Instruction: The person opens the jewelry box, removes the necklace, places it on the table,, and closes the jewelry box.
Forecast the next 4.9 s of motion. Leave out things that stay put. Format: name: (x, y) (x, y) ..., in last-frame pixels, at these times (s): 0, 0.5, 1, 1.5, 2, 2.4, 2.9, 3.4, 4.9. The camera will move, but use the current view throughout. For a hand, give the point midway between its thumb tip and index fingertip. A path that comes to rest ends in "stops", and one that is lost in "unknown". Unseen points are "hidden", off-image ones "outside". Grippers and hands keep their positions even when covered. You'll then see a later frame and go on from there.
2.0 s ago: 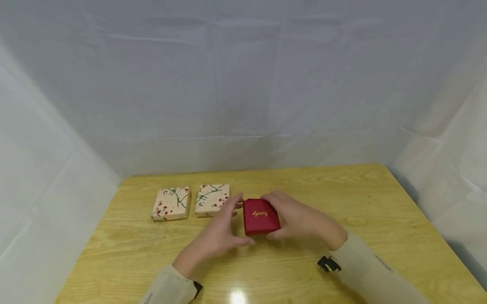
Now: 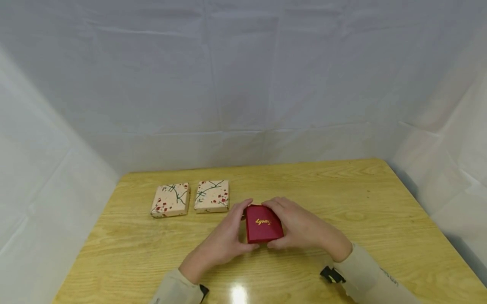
red jewelry box lid with gold lettering: (263, 223) (262, 222) (263, 220) (262, 220) (263, 219) (265, 219) (273, 212) (290, 207) (327, 230)
black square foam insert: hidden hidden hidden hidden hidden hidden (251, 224) (259, 225) (259, 235)
thin silver necklace: hidden hidden hidden hidden hidden hidden hidden (260, 224) (261, 235)
left hand: (249, 219) (248, 219) (248, 219) (248, 220) (248, 219) (247, 219) (247, 221) (246, 223) (246, 236)
right hand: (258, 222) (257, 222) (257, 222) (257, 222) (257, 222) (258, 220) (267, 214) (283, 208) (320, 231)

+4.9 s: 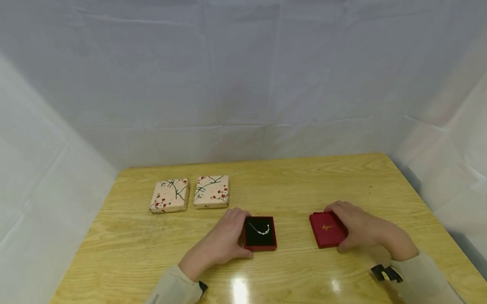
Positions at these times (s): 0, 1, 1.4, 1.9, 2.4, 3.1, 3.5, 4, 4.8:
right hand: (320, 228) (314, 225) (293, 221) (267, 225) (263, 227) (263, 226) (264, 225) (264, 225) (260, 225)

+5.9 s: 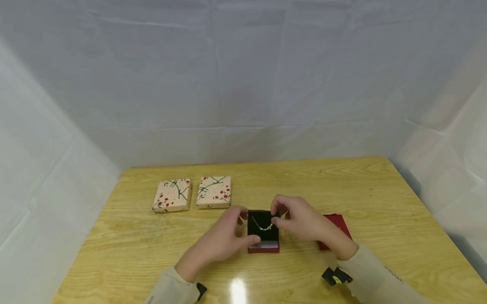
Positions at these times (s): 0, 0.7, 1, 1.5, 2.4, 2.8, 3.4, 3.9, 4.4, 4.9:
thin silver necklace: (264, 227) (263, 224) (262, 224) (262, 224) (262, 220) (262, 222) (260, 217) (259, 210) (256, 205) (255, 202)
right hand: (265, 216) (265, 212) (263, 210) (259, 216) (257, 222) (257, 222) (257, 217) (254, 208) (248, 202) (247, 199)

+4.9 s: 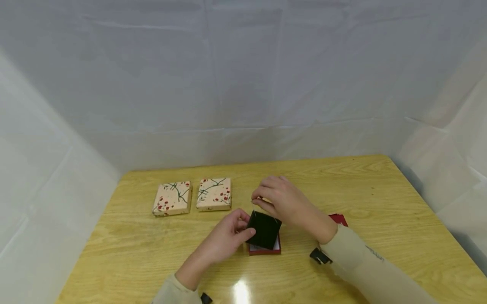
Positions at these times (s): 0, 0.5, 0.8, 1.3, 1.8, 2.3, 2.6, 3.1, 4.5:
black square foam insert: (264, 231) (264, 230) (265, 231) (264, 230) (263, 229) (260, 228) (260, 228) (261, 228) (257, 223)
thin silver necklace: (255, 203) (254, 203) (254, 203) (256, 203) (261, 202) (267, 201) (269, 200) (269, 200) (273, 197)
right hand: (247, 201) (247, 198) (248, 197) (251, 197) (256, 195) (262, 192) (264, 192) (266, 190) (269, 189)

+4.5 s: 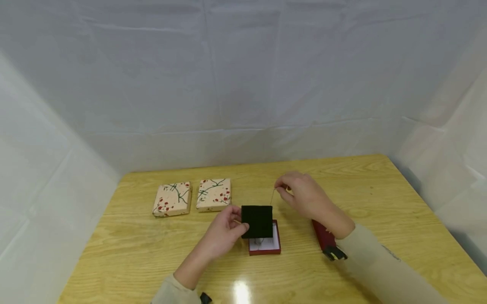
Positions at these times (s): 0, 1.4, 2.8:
thin silver necklace: (272, 197) (286, 191) (307, 142)
right hand: (269, 188) (287, 168) (290, 127)

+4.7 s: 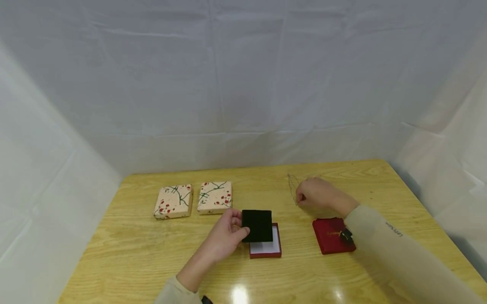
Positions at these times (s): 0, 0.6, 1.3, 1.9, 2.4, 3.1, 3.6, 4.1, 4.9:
black square foam insert: (257, 226) (257, 226) (257, 226) (258, 224) (261, 223) (267, 225) (272, 230) (275, 234) (269, 238)
left hand: (241, 220) (241, 221) (241, 220) (242, 218) (245, 217) (246, 219) (246, 223) (247, 233) (249, 236)
right hand: (295, 201) (296, 201) (290, 205) (283, 203) (268, 219) (265, 224) (269, 230) (271, 234) (265, 239)

